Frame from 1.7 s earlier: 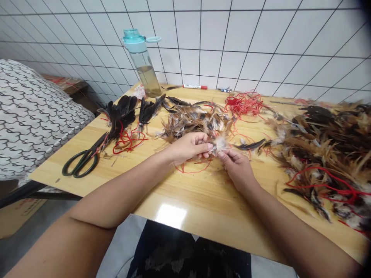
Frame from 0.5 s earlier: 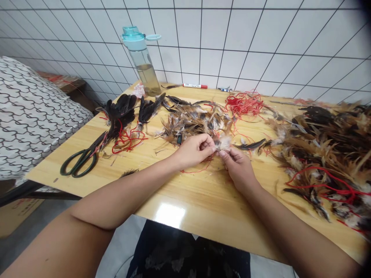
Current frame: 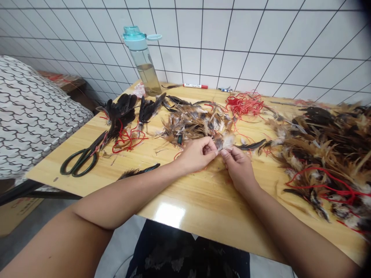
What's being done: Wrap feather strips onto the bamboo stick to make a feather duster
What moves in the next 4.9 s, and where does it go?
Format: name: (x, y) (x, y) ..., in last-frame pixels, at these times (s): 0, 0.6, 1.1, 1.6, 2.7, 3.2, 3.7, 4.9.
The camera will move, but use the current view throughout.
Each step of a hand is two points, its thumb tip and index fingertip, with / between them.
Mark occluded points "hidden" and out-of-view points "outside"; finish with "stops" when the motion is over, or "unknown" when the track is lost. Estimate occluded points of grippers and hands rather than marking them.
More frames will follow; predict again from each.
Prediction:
small bunch of brown feathers: (227, 141) (224, 144) (221, 145) (221, 145) (247, 129) (231, 127) (215, 124) (205, 124)
left hand: (219, 152)/(213, 153) (222, 157)/(215, 155) (222, 155)/(217, 152) (221, 154)/(216, 151) (224, 126)/(213, 127) (222, 122)/(213, 123) (211, 134)/(201, 138) (204, 136)/(200, 144)
right hand: (222, 150)/(223, 157) (220, 153)/(222, 160) (218, 155)/(220, 163) (215, 156)/(213, 159) (245, 136)/(239, 142) unknown

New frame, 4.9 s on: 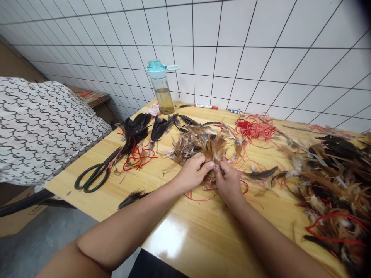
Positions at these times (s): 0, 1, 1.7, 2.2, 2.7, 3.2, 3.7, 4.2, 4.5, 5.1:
left hand: (213, 163)/(208, 171) (217, 163)/(215, 166) (213, 157)/(218, 158) (214, 159)/(209, 160) (211, 155)/(206, 159) (213, 158)/(206, 162) (214, 159)/(207, 163) (215, 164)/(210, 162) (217, 166)/(213, 164) (217, 165)/(213, 167)
right hand: (214, 166)/(216, 174) (211, 166)/(211, 174) (205, 167)/(205, 167) (209, 166)/(207, 166) (209, 165)/(208, 168) (209, 165)/(209, 168) (210, 165)/(210, 169) (210, 164)/(209, 167) (210, 169)/(210, 175) (210, 166)/(209, 172)

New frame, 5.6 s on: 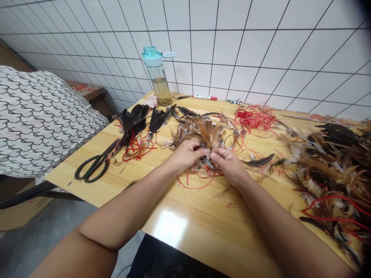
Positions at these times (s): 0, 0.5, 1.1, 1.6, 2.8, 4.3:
small bunch of brown feathers: (212, 137) (214, 136) (214, 137) (216, 137) (217, 138) (226, 136)
left hand: (212, 151)/(207, 155) (214, 149)/(212, 148) (213, 147)/(206, 152) (212, 146)/(210, 145) (211, 149)/(213, 153) (208, 150)/(208, 152)
right hand: (208, 155)/(209, 159) (213, 149)/(212, 156) (213, 150)/(211, 157) (214, 149)/(211, 154) (212, 150)/(209, 154) (219, 148)/(215, 153)

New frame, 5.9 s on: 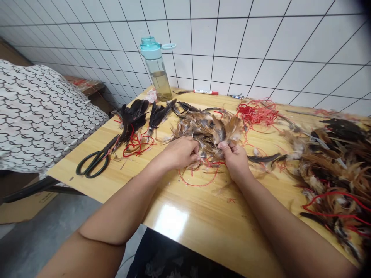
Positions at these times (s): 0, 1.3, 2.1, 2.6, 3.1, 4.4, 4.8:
small bunch of brown feathers: hidden (216, 135) (225, 131) (218, 134) (217, 135) (215, 137) (213, 135)
left hand: (196, 156)/(195, 154) (203, 145)/(204, 147) (202, 144)/(204, 147) (207, 146)/(204, 149) (208, 147)/(205, 149) (218, 155)/(211, 157) (215, 148)/(207, 153)

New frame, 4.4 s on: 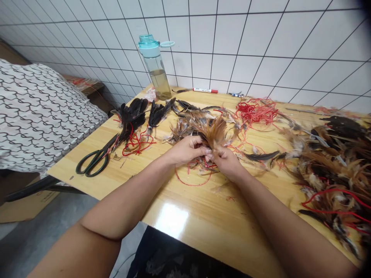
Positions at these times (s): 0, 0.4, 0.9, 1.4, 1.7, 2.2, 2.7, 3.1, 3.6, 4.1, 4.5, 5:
small bunch of brown feathers: (214, 135) (212, 133) (233, 119) (271, 116) (263, 117) (255, 117) (240, 121) (238, 122) (247, 120) (246, 121) stops
left hand: (217, 153)/(210, 156) (214, 147)/(207, 151) (212, 140)/(212, 137) (229, 140)/(227, 141) (224, 143)/(223, 145) (230, 130)/(226, 131) (236, 131)/(227, 132) (236, 133)/(228, 133) (222, 128)/(224, 127) (222, 144)/(223, 145) (226, 137)/(224, 140) (220, 129)/(225, 135)
right hand: (203, 152)/(207, 162) (205, 152)/(202, 158) (227, 133)/(225, 144) (264, 126)/(256, 135) (257, 129)/(251, 137) (250, 130)/(244, 138) (237, 135)/(232, 140) (233, 136)/(229, 142) (243, 131)/(237, 138) (244, 131)/(238, 138) (243, 131)/(238, 139) (241, 133)/(236, 139)

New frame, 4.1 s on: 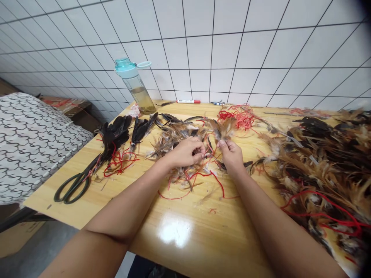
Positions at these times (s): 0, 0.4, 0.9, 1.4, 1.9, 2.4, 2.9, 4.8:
small bunch of brown feathers: (222, 130) (222, 130) (221, 130) (220, 131) (215, 133) (226, 129) (222, 129) hidden
left hand: (201, 155)/(203, 156) (204, 148)/(203, 150) (196, 142)/(202, 146) (201, 144)/(207, 147) (203, 143)/(208, 144) (197, 141)/(196, 143) (198, 144)/(198, 146) (196, 146)/(199, 144)
right hand: (221, 140)/(218, 146) (220, 141)/(217, 147) (219, 142)/(216, 148) (215, 144)/(212, 149) (208, 148)/(205, 151) (220, 137)/(218, 145) (218, 140)/(215, 146) unknown

